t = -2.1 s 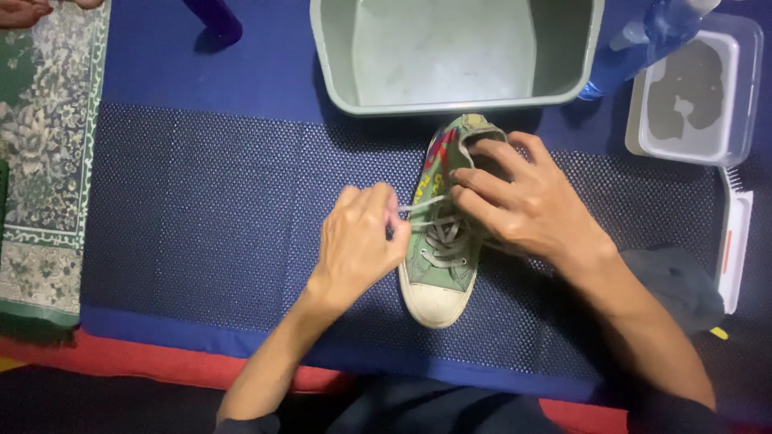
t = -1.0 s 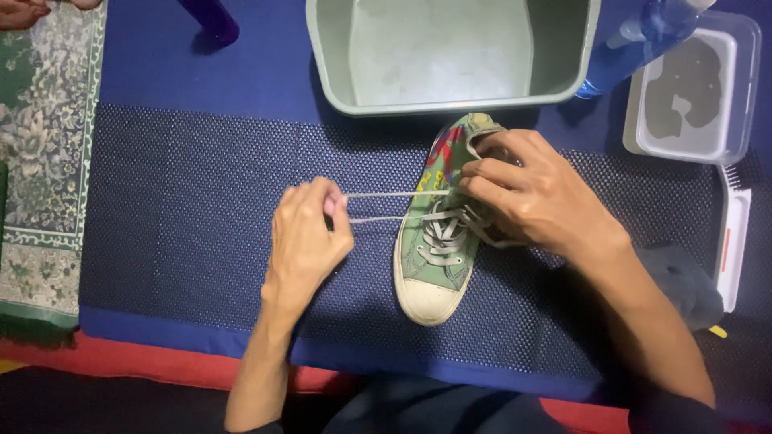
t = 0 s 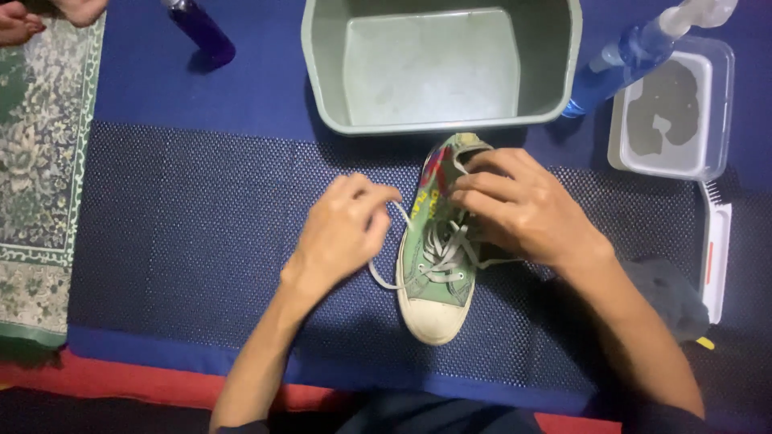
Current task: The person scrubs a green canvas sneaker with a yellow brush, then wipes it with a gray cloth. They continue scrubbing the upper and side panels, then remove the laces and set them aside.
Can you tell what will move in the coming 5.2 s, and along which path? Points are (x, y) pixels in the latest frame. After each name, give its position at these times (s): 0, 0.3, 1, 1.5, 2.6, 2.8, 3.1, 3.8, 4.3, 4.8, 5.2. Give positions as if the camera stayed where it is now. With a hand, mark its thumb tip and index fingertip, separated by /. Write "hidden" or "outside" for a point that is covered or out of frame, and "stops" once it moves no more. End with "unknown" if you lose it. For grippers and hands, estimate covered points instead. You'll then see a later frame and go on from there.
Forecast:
white shoelace: (428, 251) (457, 254) (465, 246) (458, 249) (456, 248) (477, 257) (468, 255) (449, 256) (439, 247) (449, 252) (437, 243)
left hand: (375, 206)/(391, 191) (426, 231)/(449, 220) (453, 220)/(439, 214) (442, 216)/(434, 201) (434, 217)/(444, 196) (426, 217)/(433, 205) (423, 224)/(437, 220) (419, 220)/(427, 198) (407, 226)/(412, 220) (431, 232)/(431, 209) (363, 234)/(358, 234)
right hand: (458, 224)/(461, 199) (509, 191)/(507, 183) (472, 242)/(478, 223) (500, 241)/(506, 234) (490, 235)/(494, 237) (540, 283)/(547, 277) (493, 251)/(509, 240) (465, 235)/(468, 233) (471, 211)/(474, 216) (476, 181)/(451, 167) (472, 198)/(471, 183)

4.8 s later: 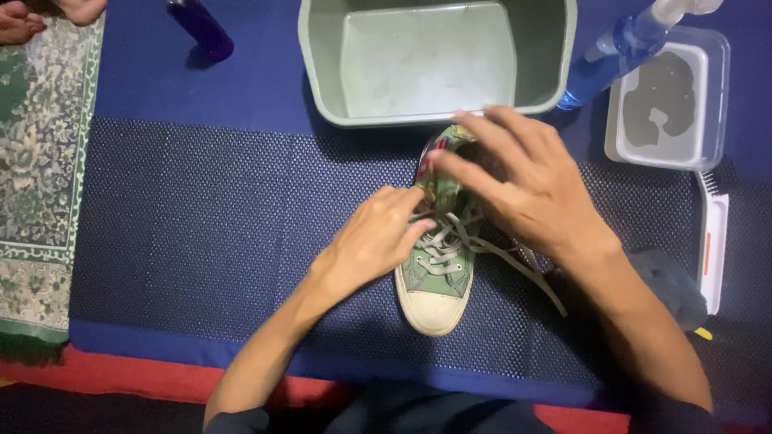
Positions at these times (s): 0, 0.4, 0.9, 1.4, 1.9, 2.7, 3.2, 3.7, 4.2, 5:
green canvas sneaker: (442, 234) (445, 228) (448, 229) (443, 230) (442, 232) (453, 218) (458, 222) (451, 227) (454, 226) (454, 236)
white shoelace: (446, 241) (435, 233) (440, 236) (442, 239) (434, 235) (452, 232) (460, 244) (444, 246) (448, 245) (462, 247)
left hand: (429, 223)/(429, 200) (361, 225)/(357, 225) (366, 209)/(365, 218) (437, 218)/(440, 194) (356, 204)/(360, 208) (448, 230)/(438, 221) (434, 240)/(477, 217) (445, 207)/(446, 201) (457, 206)/(452, 196) (487, 175)/(492, 178)
right hand: (473, 169)/(447, 155) (469, 187)/(468, 172) (479, 183)/(474, 175) (478, 180)/(468, 176) (460, 189)/(463, 182) (508, 196)/(528, 156) (469, 229)/(488, 232) (481, 231)/(492, 240) (480, 231)/(490, 231) (494, 220)/(496, 220)

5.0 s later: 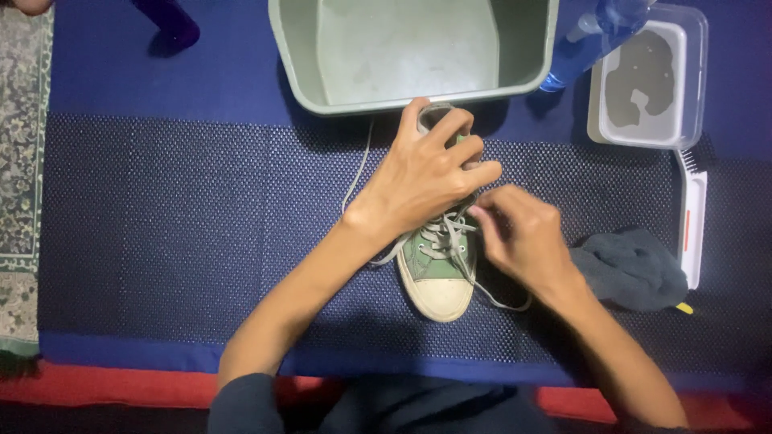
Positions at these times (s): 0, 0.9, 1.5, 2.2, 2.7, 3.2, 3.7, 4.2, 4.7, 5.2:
white shoelace: (449, 236) (455, 259) (447, 256) (453, 270) (458, 269) (457, 265) (456, 266) (454, 259) (442, 245) (441, 239)
left hand: (471, 160)/(477, 163) (455, 151)/(473, 157) (454, 152)/(474, 154) (472, 162)/(482, 166) (474, 160)/(480, 167) (470, 164)/(476, 166) (470, 187)/(489, 163) (420, 206)/(425, 204) (407, 223)/(403, 213) (390, 220)/(389, 214)
right hand: (479, 207)/(482, 206) (500, 315)/(514, 319) (479, 283)/(490, 285) (487, 278)/(514, 269) (499, 303)/(523, 307) (500, 258)/(504, 265) (555, 208)/(553, 172) (465, 203)/(439, 187) (456, 169)/(459, 183) (455, 171)/(458, 184)

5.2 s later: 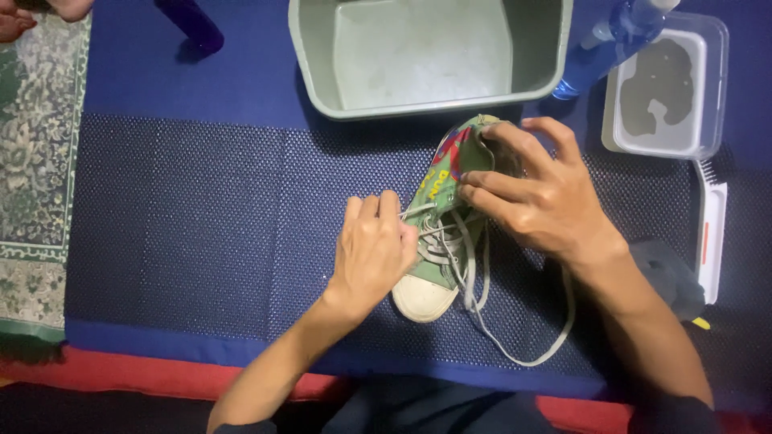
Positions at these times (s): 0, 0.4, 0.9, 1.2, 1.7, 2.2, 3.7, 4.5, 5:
green canvas sneaker: (446, 219) (449, 218) (449, 219) (444, 215) (442, 218) (441, 214) (439, 211) (456, 208) (462, 208)
white shoelace: (449, 241) (449, 240) (448, 243) (439, 234) (438, 239) (439, 229) (433, 228) (448, 230) (451, 230)
left hand: (400, 222)/(399, 216) (402, 219)/(408, 213) (414, 208)/(417, 213) (360, 209)/(362, 210) (383, 218)/(391, 215) (423, 201)/(424, 182) (394, 209)/(415, 185) (430, 223)/(432, 216) (422, 219)/(437, 224)
right hand: (464, 174)/(466, 188) (461, 176)/(464, 189) (460, 174)/(462, 190) (466, 170)/(472, 182) (467, 187)/(470, 188) (463, 177)/(461, 185) (464, 175)/(462, 176) (497, 196)/(512, 191) (538, 211)/(529, 211)

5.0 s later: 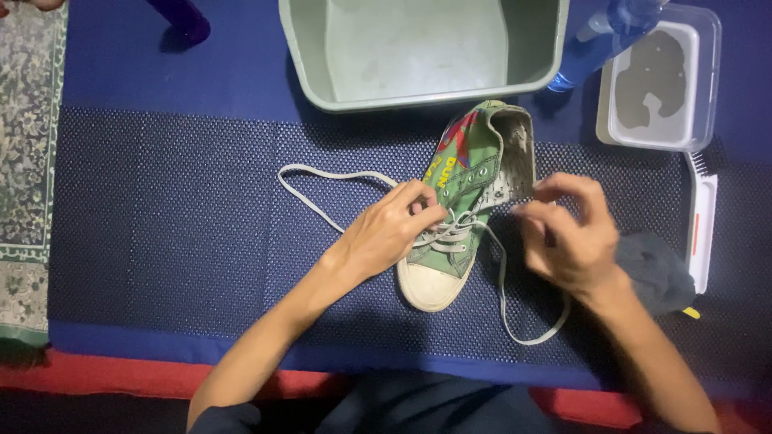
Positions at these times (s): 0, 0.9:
white shoelace: (451, 227) (478, 240)
left hand: (420, 216)/(436, 221) (491, 202)/(511, 168)
right hand: (537, 208)/(529, 208) (486, 225)/(489, 228)

